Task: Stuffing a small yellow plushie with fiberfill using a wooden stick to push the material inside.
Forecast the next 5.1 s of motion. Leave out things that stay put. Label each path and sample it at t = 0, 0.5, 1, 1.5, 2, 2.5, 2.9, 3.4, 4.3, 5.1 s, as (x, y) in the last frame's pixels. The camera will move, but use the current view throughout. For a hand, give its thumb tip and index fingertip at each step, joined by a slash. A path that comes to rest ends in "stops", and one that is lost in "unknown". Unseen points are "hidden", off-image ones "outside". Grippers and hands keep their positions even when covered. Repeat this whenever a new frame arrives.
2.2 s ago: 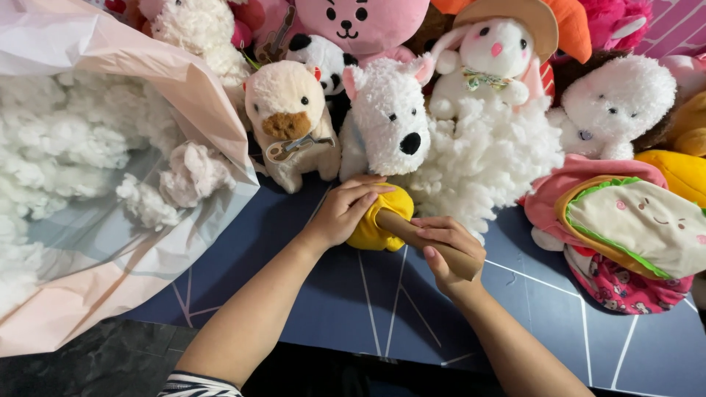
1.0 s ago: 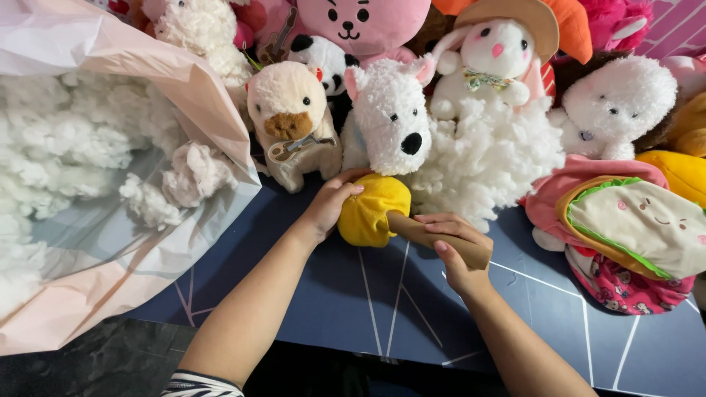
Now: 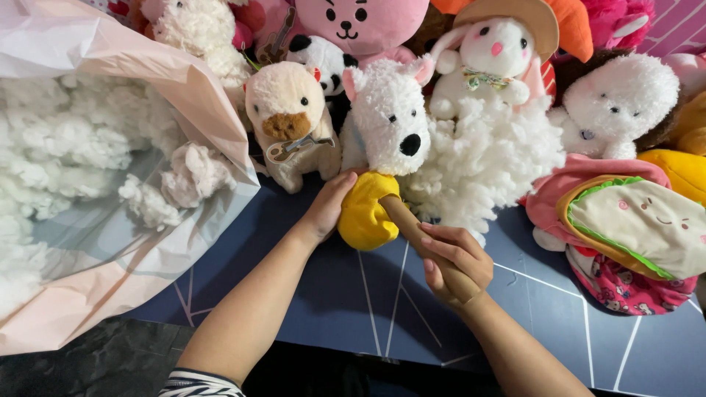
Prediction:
small yellow plushie: (368, 212) (368, 227) (370, 223) (369, 225) (367, 233) (367, 227) (366, 236) (368, 239) (375, 207) (373, 234)
wooden stick: (427, 247) (432, 235) (438, 254) (434, 259) (441, 237) (447, 244) (436, 243) (438, 231) (450, 228) (424, 248)
left hand: (359, 180)/(382, 171) (376, 193)/(389, 191) (373, 188)/(387, 186) (375, 195)/(388, 187) (375, 200)/(388, 200) (370, 189)/(386, 186) (378, 200)/(388, 206) (386, 203)/(392, 211) (360, 176)/(372, 165) (395, 221)/(399, 197)
right hand: (424, 258)/(419, 242) (434, 231)/(423, 226) (441, 261)/(430, 245) (432, 267)/(423, 253) (442, 235)/(430, 230) (458, 256)/(443, 239) (435, 241)/(423, 233) (433, 224)/(422, 221) (461, 225)/(448, 218) (417, 242)/(406, 240)

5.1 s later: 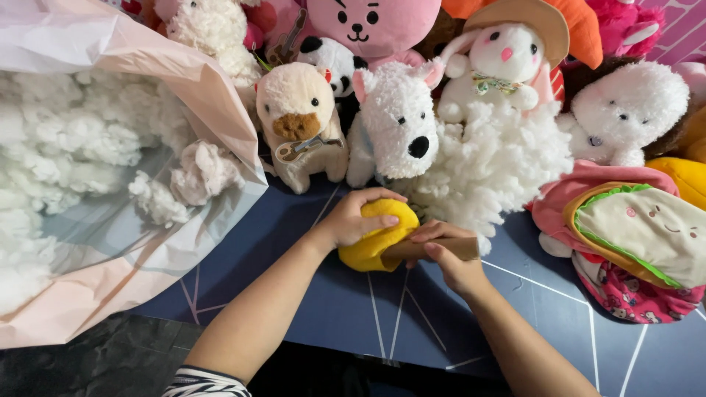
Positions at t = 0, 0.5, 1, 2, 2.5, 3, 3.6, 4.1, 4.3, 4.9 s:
small yellow plushie: (378, 236) (372, 219) (382, 215) (371, 215) (376, 220) (368, 219) (376, 224) stops
wooden stick: (430, 250) (455, 240) (417, 251) (457, 255) (442, 248) (484, 247) (504, 255) (545, 262) (538, 259) (515, 259)
left hand: (401, 223)/(405, 199) (382, 187)/(393, 182) (393, 192)/(386, 177) (379, 187)/(386, 179) (385, 200)/(386, 180) (357, 192)/(377, 175) (366, 186)/(369, 172) (367, 187)/(375, 182) stops
right hand: (423, 244)/(412, 242) (477, 243)/(460, 235) (414, 250)/(407, 247) (468, 263)/(454, 249) (444, 247)/(427, 239) (543, 228)/(516, 233) (556, 211)/(529, 211) (556, 193)/(533, 197) (533, 202)/(541, 203) (516, 220)/(523, 230)

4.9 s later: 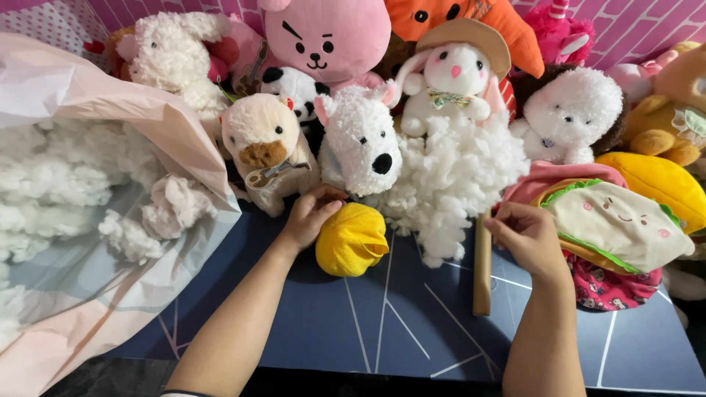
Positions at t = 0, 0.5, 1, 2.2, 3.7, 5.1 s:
small clump of white fiberfill: (442, 243) (434, 234) (459, 237) (460, 248) (460, 248) (476, 229)
left hand: (342, 201)/(347, 198) (340, 199)/(345, 195) (338, 199)/(343, 193) (339, 198)/(344, 193) (342, 205)/(344, 200) (355, 224)/(359, 202)
right hand: (486, 223)/(492, 231) (422, 246)/(444, 226) (470, 225)/(465, 201) (462, 217)/(460, 206) (513, 208)/(503, 222) (494, 234)/(481, 206)

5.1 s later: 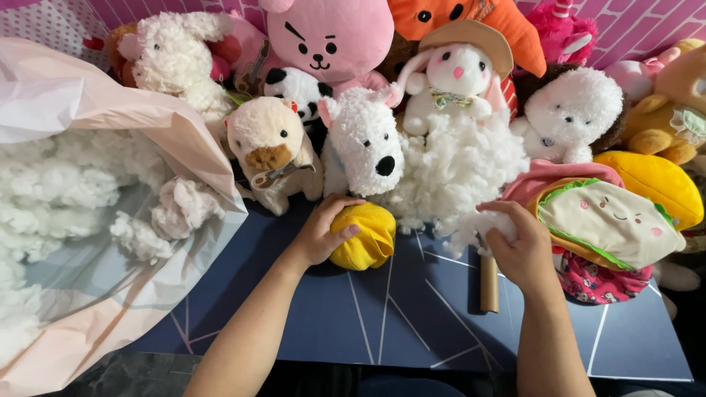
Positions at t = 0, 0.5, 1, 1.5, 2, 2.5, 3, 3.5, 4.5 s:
small clump of white fiberfill: (477, 229) (458, 240) (455, 238) (461, 236) (464, 242) (462, 236) (460, 245) stops
right hand: (493, 235)/(481, 208) (451, 235)/(452, 226) (471, 240)/(446, 226) (456, 242)/(460, 236) (463, 251)/(434, 221) (449, 251)/(456, 234) (462, 242)/(458, 244) (454, 251)/(436, 199) (455, 228)/(452, 219)

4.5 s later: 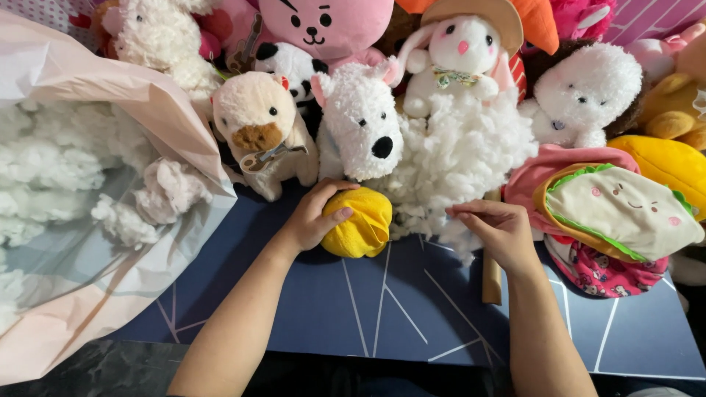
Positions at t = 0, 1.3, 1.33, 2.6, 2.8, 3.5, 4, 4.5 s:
small yellow plushie: (357, 223) (355, 224) (355, 224) (362, 225) (363, 225) (373, 229) stops
small clump of white fiberfill: (460, 237) (433, 253) (434, 253) (426, 234) (423, 231) (392, 229) (393, 224) hidden
left hand: (352, 210)/(357, 189) (348, 202)/(358, 188) (348, 202)/(359, 187) (353, 235)/(371, 213) (356, 236)/(374, 211) (375, 243)/(381, 216) (377, 235)/(378, 229) (379, 228)/(379, 229)
right hand: (455, 217)/(452, 208) (430, 259)/(424, 250) (430, 256)/(424, 248) (426, 243)/(424, 234) (422, 235)/(424, 231) (395, 249)/(391, 226) (394, 239)/(378, 234) (388, 245)/(387, 246)

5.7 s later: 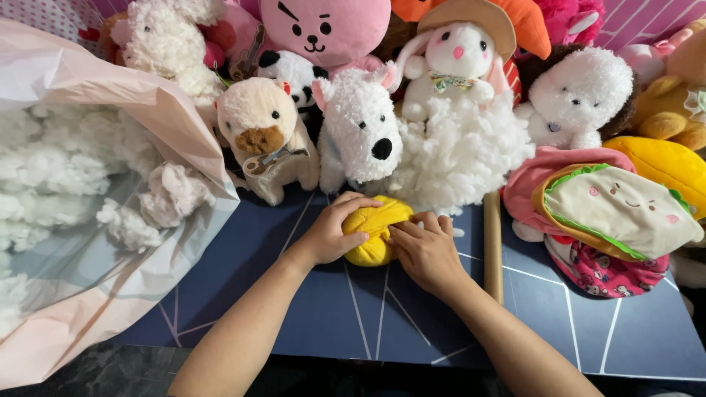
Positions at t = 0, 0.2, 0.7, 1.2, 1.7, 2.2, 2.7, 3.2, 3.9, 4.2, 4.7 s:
small yellow plushie: (376, 232) (376, 233) (375, 231) (372, 229) (371, 229) (377, 228) (371, 229) (372, 231) (374, 235) (372, 239) (358, 222)
small clump of white fiberfill: hidden (412, 233) (406, 233) (399, 233) (390, 220) (390, 221) (391, 222) (394, 227) (398, 234) hidden hidden
left hand: (369, 235)/(380, 203) (378, 237)/(380, 200) (381, 247)/(381, 201) (377, 233)/(374, 194) (374, 236)/(372, 197) (382, 240)/(373, 196) (372, 224)/(370, 193) (370, 230)/(373, 199) (374, 234)/(375, 203) (375, 239)/(378, 210) (356, 219)/(362, 188)
right hand: (393, 240)/(389, 233) (400, 229)/(406, 219) (393, 254)/(378, 243) (402, 234)/(392, 229) (385, 253)/(381, 228) (384, 247)/(390, 230) (403, 238)/(407, 215) (400, 239)/(399, 222) (399, 234)/(401, 236) (393, 239)/(395, 232) (422, 235)/(415, 229)

